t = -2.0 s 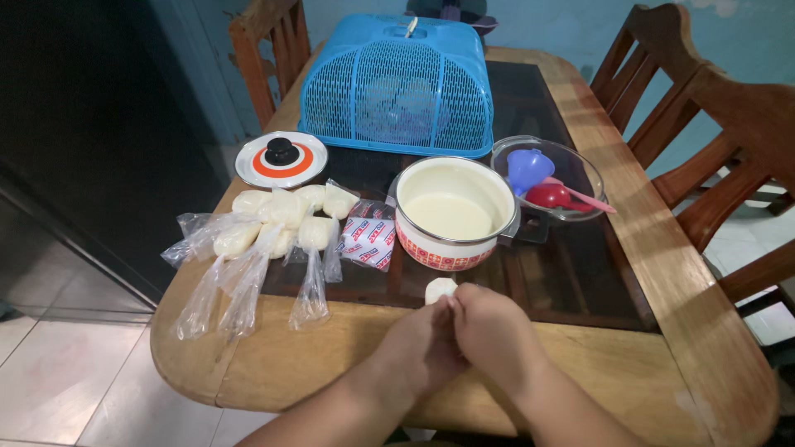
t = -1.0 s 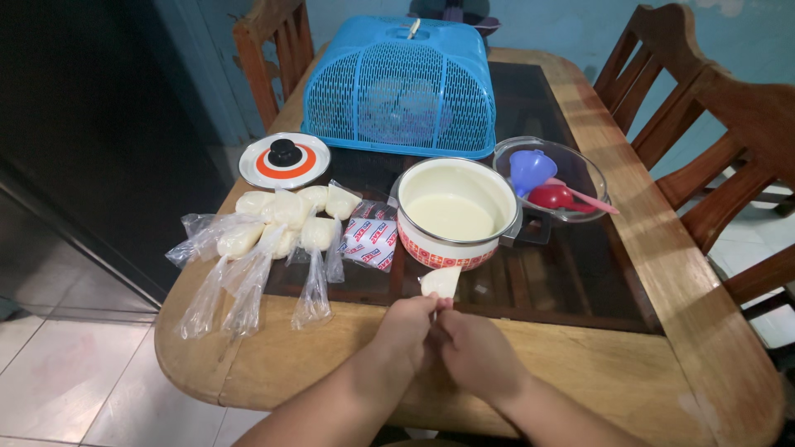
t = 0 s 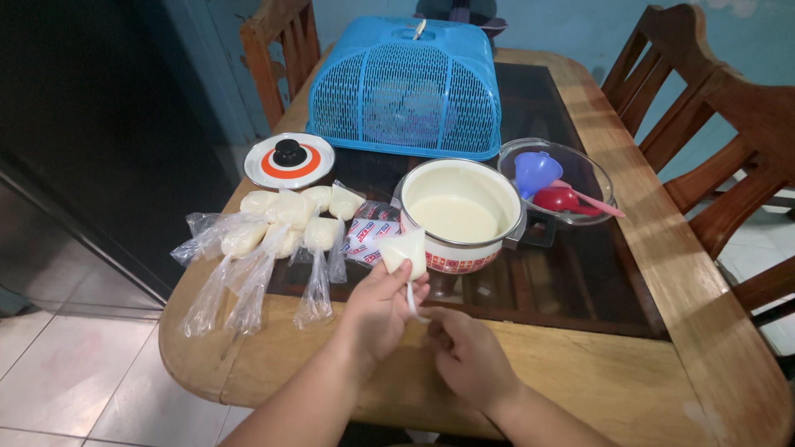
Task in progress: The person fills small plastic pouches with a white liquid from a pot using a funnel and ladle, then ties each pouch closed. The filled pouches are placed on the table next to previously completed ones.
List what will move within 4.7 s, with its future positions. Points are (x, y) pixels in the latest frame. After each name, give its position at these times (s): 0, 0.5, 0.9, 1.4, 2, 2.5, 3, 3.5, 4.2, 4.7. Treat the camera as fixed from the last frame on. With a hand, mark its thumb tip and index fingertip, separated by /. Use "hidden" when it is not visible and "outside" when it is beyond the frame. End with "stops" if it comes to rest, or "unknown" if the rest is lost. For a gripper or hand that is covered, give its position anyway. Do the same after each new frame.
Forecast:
small pouch filled with white liquid: (404, 253) (267, 167) (321, 189) (322, 193) stops
empty clear plastic pouch: hidden hidden hidden hidden hidden hidden hidden (394, 251) (441, 289) (452, 279)
left hand: (403, 263)/(412, 251) (271, 175)/(245, 168) (329, 196)/(301, 192) (357, 216)/(357, 200) (376, 245)/(374, 243) (360, 250)/(362, 234) (362, 259)/(361, 244) (359, 257)/(362, 252) (409, 256)/(415, 210) (438, 272)/(437, 272)
right hand: (441, 347)/(425, 313) (441, 325)/(439, 294) (439, 327)/(434, 300) (439, 327)/(434, 302) (402, 296)/(393, 279) (371, 255)/(379, 264) (373, 258)/(374, 256) (412, 246)/(407, 247) (486, 223)/(470, 221) (490, 239)/(490, 238)

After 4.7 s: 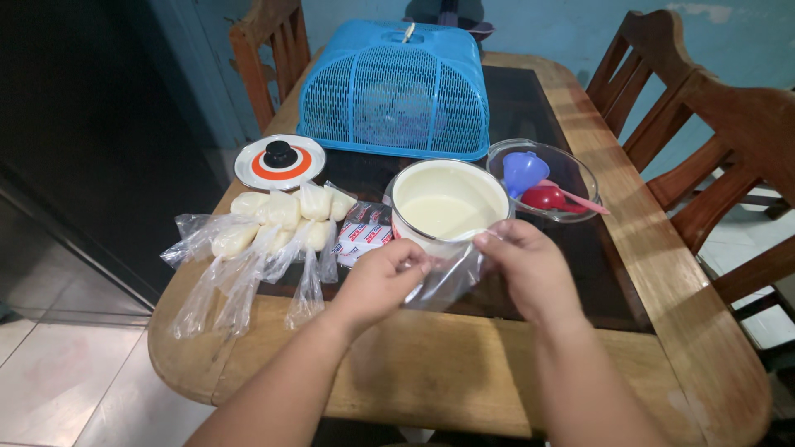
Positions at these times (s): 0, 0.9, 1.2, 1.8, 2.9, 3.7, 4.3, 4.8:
empty clear plastic pouch: (443, 276) (438, 307) (441, 302) (434, 315) (424, 317) (427, 319) stops
pink spatula: (575, 197) (575, 197) (575, 197) (575, 197) (533, 177) (435, 208) (490, 227) (455, 214)
left hand: (429, 269)/(428, 269) (458, 273)/(461, 221) (461, 246)/(463, 228) (454, 269)/(458, 260) (440, 268)/(438, 261) stops
right hand: (480, 236)/(480, 235) (483, 248)/(481, 243) (490, 248)/(483, 231) (575, 182)/(596, 173) (545, 179)/(551, 167) (445, 209)/(444, 204) (495, 212)/(500, 209) (468, 206)/(467, 201)

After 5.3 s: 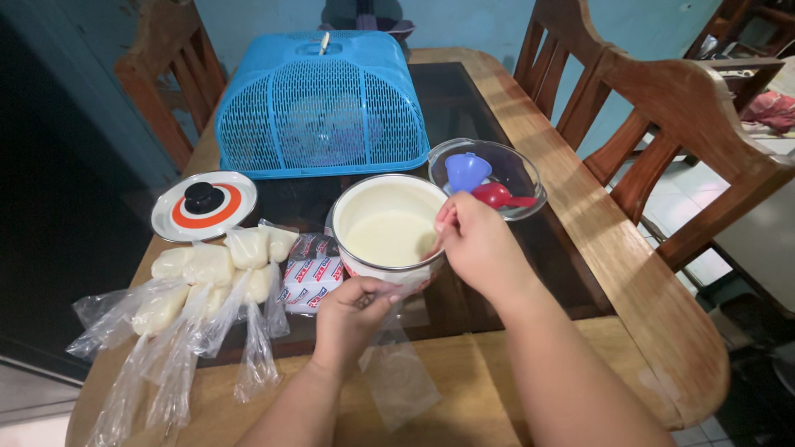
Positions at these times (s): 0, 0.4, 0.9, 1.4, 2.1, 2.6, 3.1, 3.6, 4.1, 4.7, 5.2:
pink spatula: (440, 237) (404, 245) (432, 225) (388, 239) (429, 240) (428, 224) (388, 241) (428, 214) (380, 181) (398, 225) (416, 239)
right hand: (442, 223)/(443, 222) (403, 241)/(404, 237) (431, 221)/(431, 217) (399, 234)/(398, 227) (427, 234)/(427, 231) (432, 216)/(435, 210) (393, 235)/(393, 231) (435, 199)/(438, 195) (390, 161)/(393, 156) (393, 222)/(395, 212) (417, 241)/(413, 236)

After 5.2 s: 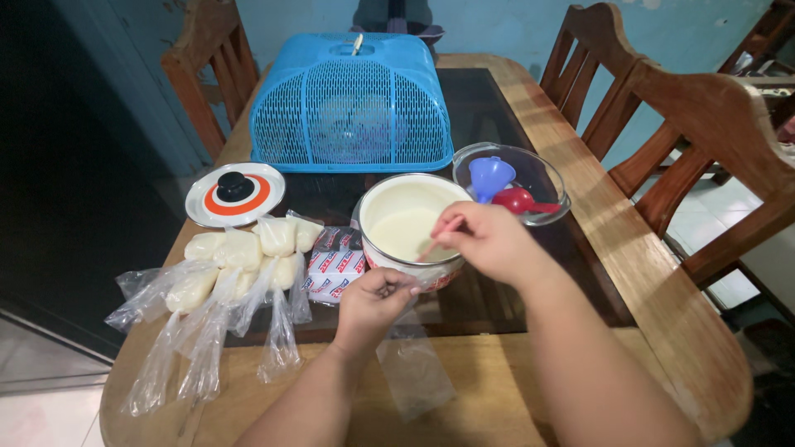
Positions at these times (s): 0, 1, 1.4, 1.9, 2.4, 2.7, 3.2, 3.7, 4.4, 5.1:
pink spatula: (441, 237) (438, 248) (441, 229) (426, 249) (444, 227) (447, 252) (452, 235) (465, 223) (547, 187) (548, 197)
right hand: (442, 239)/(439, 234) (445, 247)/(438, 239) (451, 231)/(442, 223) (437, 250)/(427, 242) (459, 230)/(453, 220) (463, 250)/(460, 240) (508, 247)/(507, 234) (520, 240)/(518, 228) (585, 190)/(590, 185) (565, 221)/(549, 212)

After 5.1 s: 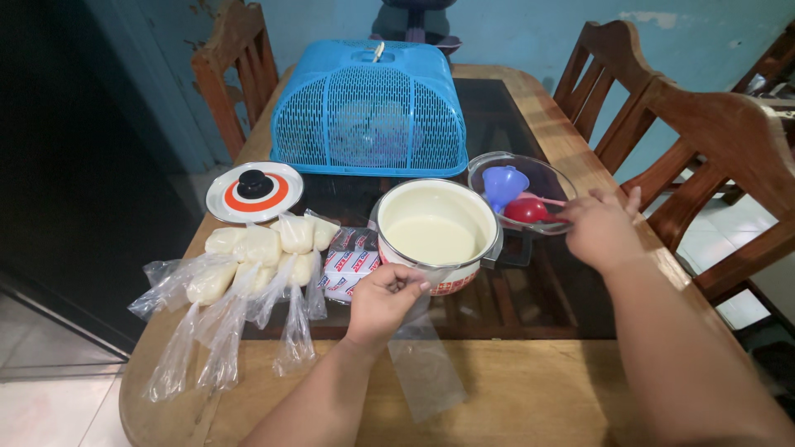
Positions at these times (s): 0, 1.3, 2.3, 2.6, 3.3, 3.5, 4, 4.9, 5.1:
red measuring scoop: (529, 211) (418, 222) (424, 225) (435, 238) (427, 231) (432, 225) (541, 213) (533, 217) (533, 217)
right hand: (577, 232)/(562, 222) (444, 222)/(443, 218) (474, 213)/(465, 215) (470, 223)/(463, 223) (458, 255)/(454, 250) (474, 232)/(475, 225) (564, 216)/(563, 214) (514, 176)/(520, 167) (514, 178)/(515, 172)

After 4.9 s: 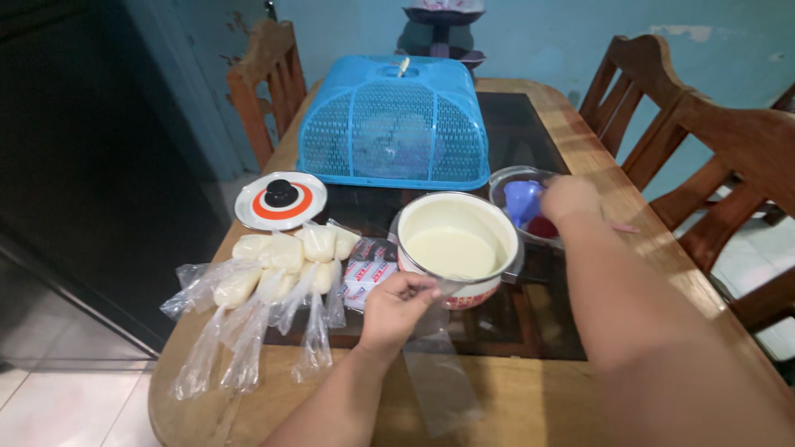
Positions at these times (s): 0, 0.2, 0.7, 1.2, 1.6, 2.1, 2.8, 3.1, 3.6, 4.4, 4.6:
red measuring scoop: (543, 227) (543, 227) (543, 227) (543, 227) (543, 227) (543, 227) (543, 227) (543, 227) (559, 233) (460, 226) (448, 226)
blue plastic funnel: (523, 200) (519, 202) (549, 187) (495, 246) (495, 255) (480, 260) (466, 256) (449, 254) (442, 251) (452, 260) (452, 261)
right hand: (539, 191)/(545, 182) (538, 193)/(540, 187) (576, 198)/(588, 194) (526, 266)/(535, 261) (529, 274)/(538, 269) (509, 276)/(515, 262) (490, 278)/(494, 265) (502, 273)/(499, 242) (594, 250)/(594, 250) (468, 246)/(476, 240) (456, 249)/(463, 244)

